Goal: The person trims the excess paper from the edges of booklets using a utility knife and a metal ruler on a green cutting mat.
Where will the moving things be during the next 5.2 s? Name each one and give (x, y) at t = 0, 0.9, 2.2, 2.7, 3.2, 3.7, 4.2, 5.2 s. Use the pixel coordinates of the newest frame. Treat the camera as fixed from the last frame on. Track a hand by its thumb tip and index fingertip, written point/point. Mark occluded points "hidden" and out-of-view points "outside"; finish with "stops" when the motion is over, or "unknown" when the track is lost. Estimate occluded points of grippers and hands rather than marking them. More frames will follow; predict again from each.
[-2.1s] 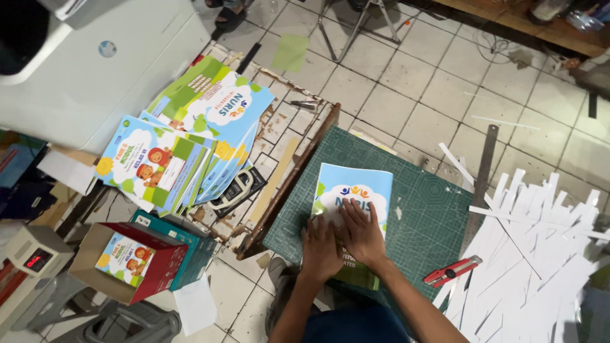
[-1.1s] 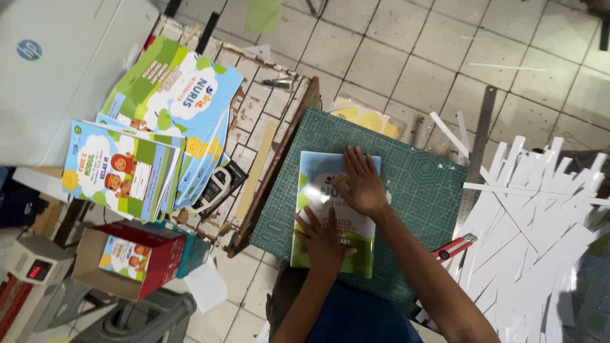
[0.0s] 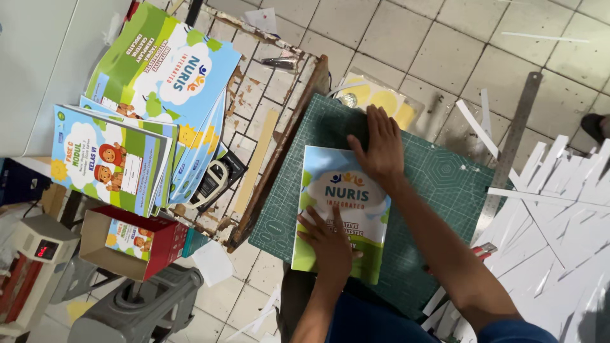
red utility knife: (475, 254) (475, 254) (475, 254) (469, 256) (415, 248) (396, 259) (404, 243) (406, 172)
left hand: (360, 253)/(332, 204) (361, 252)/(334, 203) (358, 252)/(340, 205) (383, 255)/(388, 219) (381, 255)/(380, 216) (383, 263)/(379, 215) (384, 262)/(374, 214) (391, 263)/(377, 213)
right hand: (348, 137)/(370, 107) (340, 187)/(364, 151) (377, 234)/(380, 212) (472, 284)/(472, 257) (420, 266)/(421, 257) (403, 276)/(403, 261) (406, 260)/(406, 251) (412, 185)/(416, 179)

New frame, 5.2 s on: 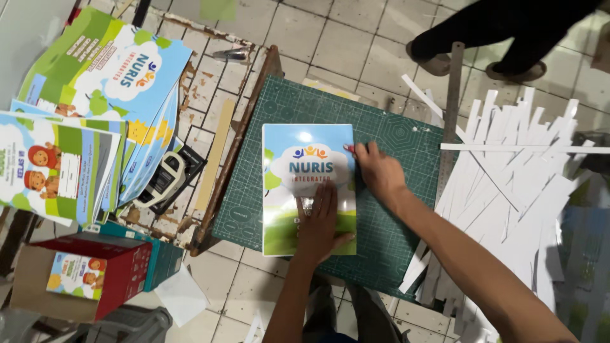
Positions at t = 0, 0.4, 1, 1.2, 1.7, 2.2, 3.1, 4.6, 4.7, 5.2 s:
colorful NURIS booklet: (309, 190) (310, 186) (313, 188) (312, 186) (312, 188) (311, 184) (310, 184) (308, 185) (309, 185) (314, 254)
red utility knife: (357, 152) (356, 155) (359, 144) (356, 125) (362, 140) (358, 117) (353, 129) (361, 259) (369, 236) (362, 270)
left hand: (354, 237)/(332, 188) (355, 235)/(334, 185) (356, 236)/(337, 185) (356, 236)/(336, 186) (357, 234)/(334, 186) (356, 233)/(335, 183) (342, 213)/(332, 182) (339, 212)/(333, 183) (341, 214)/(333, 183) (359, 330)/(353, 279)
right hand: (361, 158)/(363, 152) (362, 160)/(360, 153) (358, 145)/(361, 138) (357, 136)/(360, 127) (361, 144)/(364, 138) (358, 122)/(361, 116) (348, 135)/(355, 128) (358, 261)/(362, 244) (354, 248)/(364, 231) (359, 281)/(364, 282)

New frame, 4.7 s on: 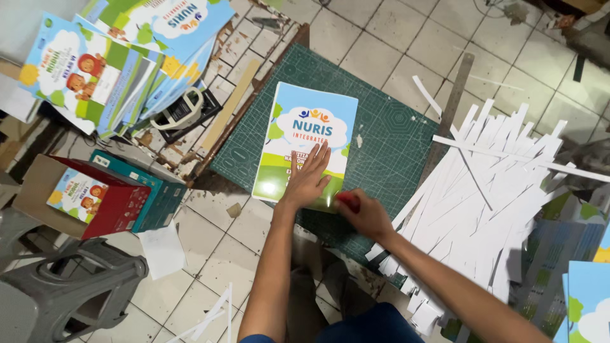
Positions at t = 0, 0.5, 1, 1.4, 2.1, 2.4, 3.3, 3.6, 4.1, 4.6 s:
colorful NURIS booklet: (306, 147) (296, 213) (304, 232) (287, 152) (292, 146) (293, 144) (295, 145) (295, 144) (299, 126) (299, 124)
red utility knife: (350, 202) (344, 251) (408, 261) (346, 182) (308, 172) (309, 120) (316, 86) (337, 53) (336, 61) (324, 82)
left hand: (329, 179)/(328, 150) (322, 288)/(326, 238) (275, 243)/(292, 223) (326, 169)/(326, 131) (317, 165)/(313, 139) (316, 164)/(311, 137) (318, 161)/(312, 137) (317, 163)/(313, 137) (318, 150)/(321, 125) (314, 150)/(319, 126)
right hand: (334, 210)/(347, 200) (333, 252)/(338, 256) (354, 235)/(361, 213) (342, 193)/(356, 185) (323, 209)/(326, 201) (336, 169)/(336, 160) (339, 136)/(345, 135) (360, 89)/(365, 87) (358, 104)/(357, 89) (346, 138)/(342, 121)

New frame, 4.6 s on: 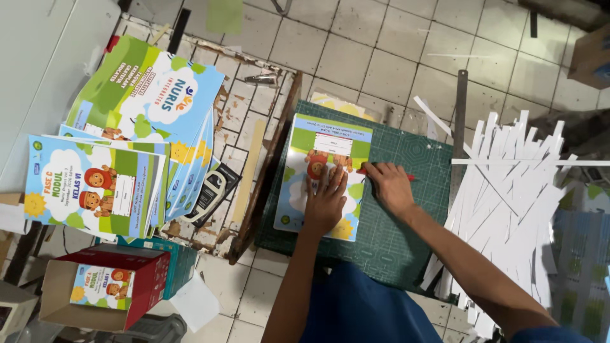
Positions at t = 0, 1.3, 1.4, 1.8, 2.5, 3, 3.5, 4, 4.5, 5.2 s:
colorful NURIS booklet: (323, 178) (321, 185) (317, 195) (326, 246) outside (104, 271) (117, 189) (109, 187) (114, 181) (92, 179)
red utility knife: (384, 173) (377, 246) (387, 233) (422, 214) stops
colorful NURIS booklet: (143, 93) (143, 93) (143, 93) (143, 93) (143, 93) (143, 93) (143, 93) (147, 101) (155, 93) (201, 130)
left hand: (345, 200)/(345, 177) (340, 199)/(343, 177) (336, 208)/(337, 183) (350, 254)/(340, 227) (325, 330)/(289, 305) (82, 316)/(67, 300) (141, 215)/(118, 226) (141, 206)/(134, 214) (143, 204)/(135, 211) (138, 212)/(122, 214)
right hand: (374, 183)/(366, 167) (369, 255)/(362, 243) (387, 241)/(386, 232) (347, 222)/(353, 201) (328, 331)/(312, 317) (324, 207)/(334, 182) (308, 226)/(320, 210) (187, 130)/(221, 133) (202, 122)/(216, 123) (250, 87)/(264, 63)

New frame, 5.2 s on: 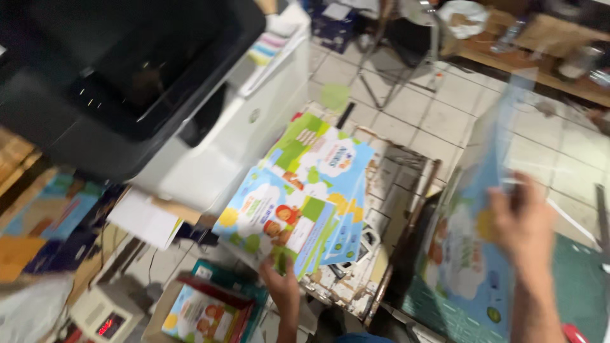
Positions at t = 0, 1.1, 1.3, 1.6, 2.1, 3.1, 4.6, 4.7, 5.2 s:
colorful NURIS booklet: (474, 214) outside outside outside (577, 342) (545, 315) (539, 311) stops
left hand: (289, 260)/(274, 258) outside outside outside/(514, 317) (493, 320)/(488, 283) (480, 299)/(468, 271) (480, 304)/(471, 272) (479, 304)/(474, 275) (494, 335)/(482, 286)
right hand: (493, 190)/(507, 176) outside outside outside outside/(554, 316) (501, 317)/(500, 290) (492, 317)/(495, 292) (493, 318)/(496, 292) (507, 310)/(515, 289)

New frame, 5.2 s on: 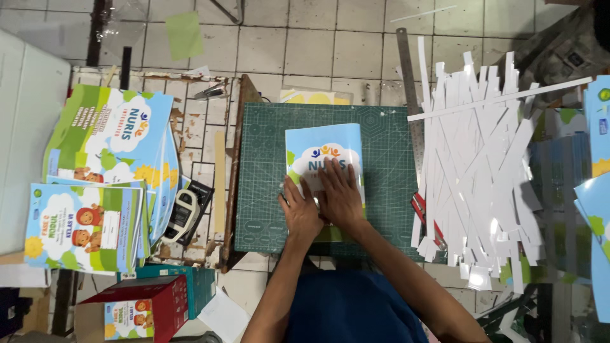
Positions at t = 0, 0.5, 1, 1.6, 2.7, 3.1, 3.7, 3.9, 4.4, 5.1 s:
red utility knife: (428, 219) (428, 219) (428, 219) (428, 219) (428, 219) (428, 219) (428, 219) (428, 219) (418, 206) (378, 235)
left hand: (327, 215)/(300, 179) (324, 210)/(298, 182) (317, 202)/(300, 182) (326, 211)/(298, 183) (363, 193)/(356, 150) (354, 197)/(350, 146) (351, 205)/(349, 167) (348, 213)/(346, 168) (352, 220)/(348, 167) (356, 218)/(347, 166)
right hand: (321, 192)/(323, 169) (323, 156)/(337, 127) (319, 165)/(340, 131) (332, 201)/(346, 176) (324, 211)/(333, 190) (320, 215)/(326, 206) (322, 231)/(325, 211) (343, 239)/(336, 229) (417, 214)/(425, 203) (377, 242)/(376, 234)

